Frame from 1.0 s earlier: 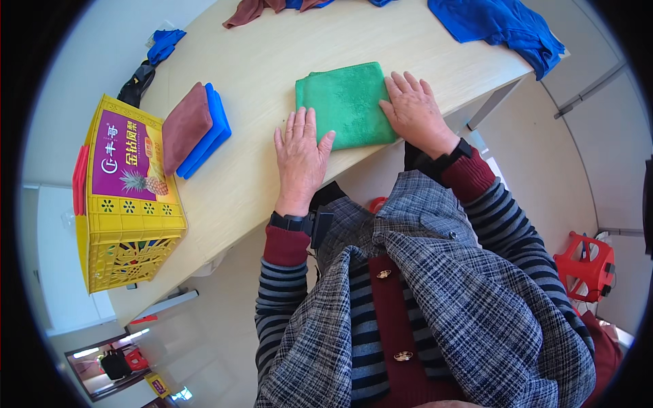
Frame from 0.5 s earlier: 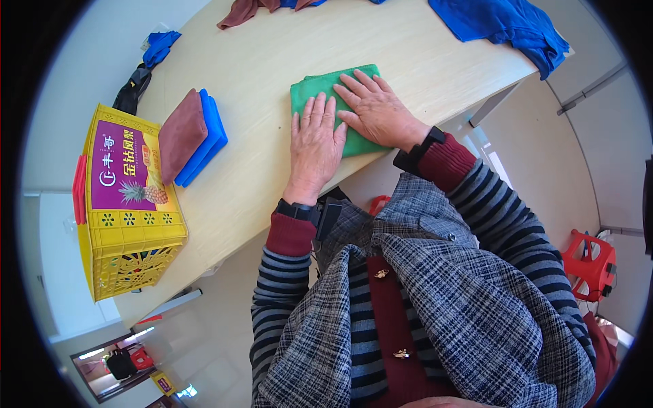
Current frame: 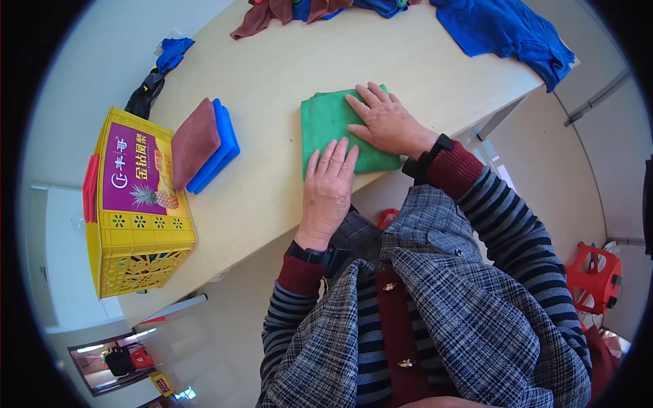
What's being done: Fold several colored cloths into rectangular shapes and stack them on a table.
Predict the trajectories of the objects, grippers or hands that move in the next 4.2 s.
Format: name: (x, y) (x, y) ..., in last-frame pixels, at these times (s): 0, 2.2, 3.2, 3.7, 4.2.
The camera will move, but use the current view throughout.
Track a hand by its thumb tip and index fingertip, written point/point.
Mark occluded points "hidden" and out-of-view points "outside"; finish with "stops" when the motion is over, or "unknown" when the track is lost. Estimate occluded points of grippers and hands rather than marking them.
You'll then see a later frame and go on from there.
green cloth: (347, 131) (327, 147) (266, 233) (169, 131) (187, 130)
left hand: (349, 176)/(354, 149) (361, 191)/(326, 150) (240, 252)/(244, 232) (148, 152)/(155, 139) (169, 147)/(177, 140)
right hand: (352, 128)/(352, 96) (346, 157)/(339, 128) (337, 177)/(327, 149) (356, 160)/(349, 139) (357, 159)/(350, 137)

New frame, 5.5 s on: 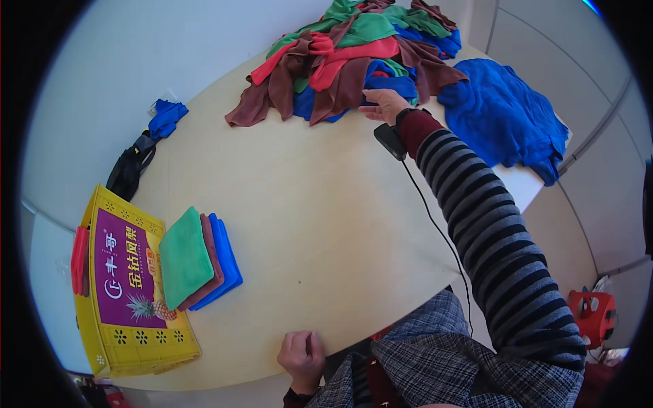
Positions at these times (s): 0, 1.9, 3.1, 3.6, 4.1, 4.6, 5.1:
green cloth: hidden (404, 170) (404, 170) (382, 140) (456, 99) (398, 322) (344, 330)
brown cloth: (342, 90) (461, 122) (479, 110) (476, 125) stops
left hand: (311, 334)/(310, 336) (311, 329)/(310, 332) (312, 329)/(310, 331) (312, 329)/(308, 329) (314, 328)/(310, 329) (312, 328)/(309, 328) (272, 334)/(276, 312)
right hand: (361, 90)/(364, 93) (565, 64)/(557, 56) (441, 116)/(438, 111) (416, 138)/(423, 131) (476, 26)/(477, 26) (385, 102)/(385, 98) (388, 210)/(384, 204)

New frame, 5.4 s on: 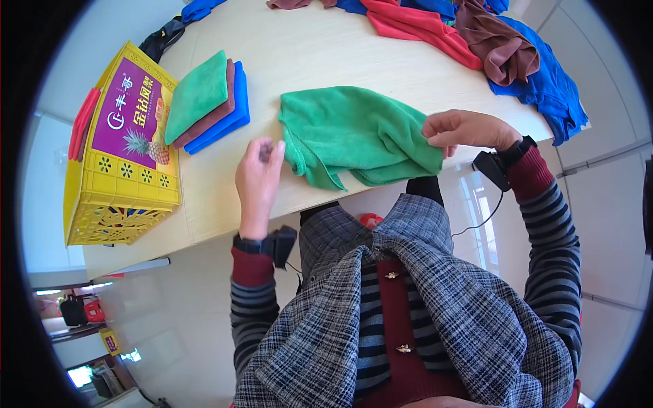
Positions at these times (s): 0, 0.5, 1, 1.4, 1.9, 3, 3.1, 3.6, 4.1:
green cloth: (355, 135) (363, 136) (370, 81) (392, 31) (369, 121) (384, 136) (388, 137) (397, 136) (402, 137)
left hand: (277, 144)/(268, 138) (294, 108)/(290, 98) (254, 58)/(250, 28) (205, 61)/(201, 16) (250, 64)/(238, 40) (319, 209)/(318, 190) (360, 210)/(364, 192) (440, 173)/(445, 164) (438, 163)/(444, 157)
right hand: (427, 126)/(425, 126) (415, 124)/(416, 117) (480, 31)/(480, 25) (545, 22)/(539, 16) (448, 21)/(446, 19) (451, 178)/(443, 174) (454, 178)/(446, 175) (455, 173)/(451, 168) (455, 177)/(450, 158)

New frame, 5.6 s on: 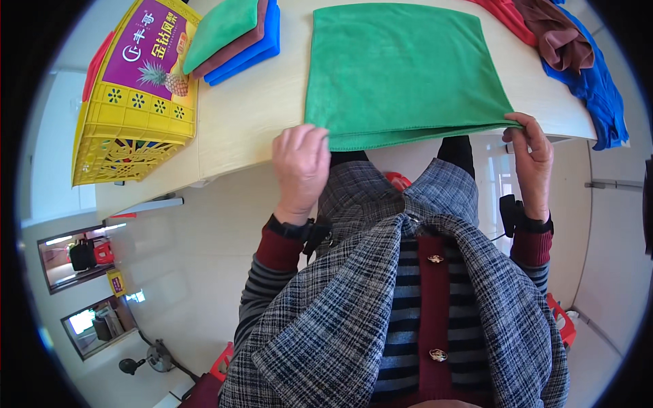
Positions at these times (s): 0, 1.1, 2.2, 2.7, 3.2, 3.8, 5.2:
green cloth: (403, 73) (404, 85) (403, 73) outside outside (401, 42) (397, 63)
left hand: (326, 141)/(328, 132) (318, 156)/(320, 148) (308, 147)/(310, 144) (191, 10)/outside outside (294, 116)/(306, 100) (339, 71)/(325, 41)

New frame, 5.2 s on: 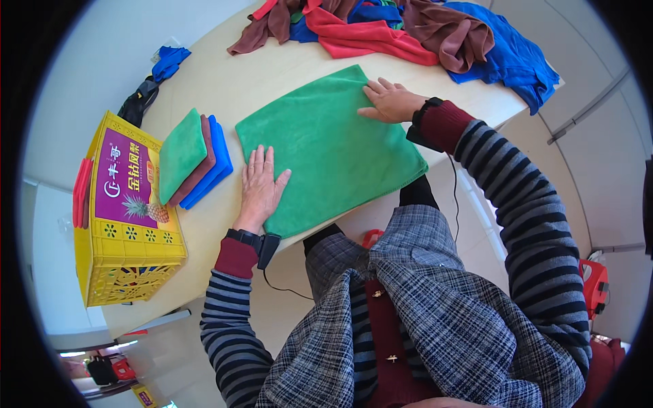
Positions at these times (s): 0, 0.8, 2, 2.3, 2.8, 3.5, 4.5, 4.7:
green cloth: (329, 151) (329, 151) (329, 151) (329, 151) (329, 151) (334, 186) (316, 159) (319, 164)
left hand: (286, 171)/(266, 148) (281, 138)/(263, 122) (296, 161)/(277, 140) (301, 195)/(283, 172) (298, 227)/(274, 195) (281, 273)/(278, 263) (261, 202)/(239, 190) (262, 209)/(242, 195)
right hand: (358, 113)/(361, 87) (348, 89)/(357, 69) (350, 139)/(350, 107) (357, 166)/(360, 134) (422, 154)/(420, 123) (438, 183)/(425, 178) (387, 132)/(390, 112) (393, 138)/(392, 120)

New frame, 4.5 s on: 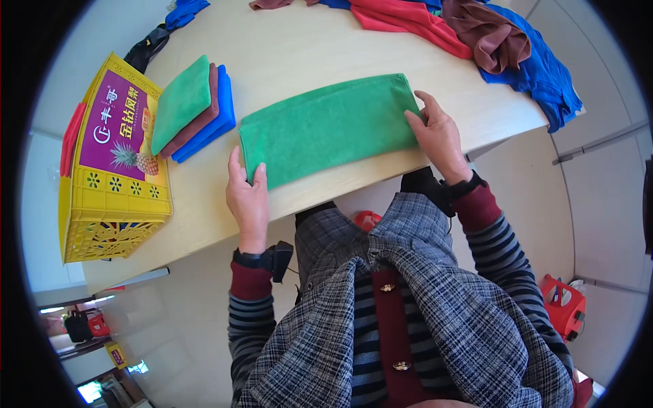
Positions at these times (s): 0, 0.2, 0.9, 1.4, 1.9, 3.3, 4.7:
green cloth: (330, 128) (332, 133) (338, 138) (345, 134) stops
left hand: (261, 164)/(240, 147) (261, 172)/(243, 153) (260, 170)/(241, 156) (330, 170)/(319, 139) (318, 167)/(303, 138) unknown
right hand: (410, 114)/(417, 95) (416, 122)/(419, 103) (433, 131)/(433, 123) (312, 174)/(315, 132) (423, 128)/(425, 103) (570, 309)/(576, 301) unknown

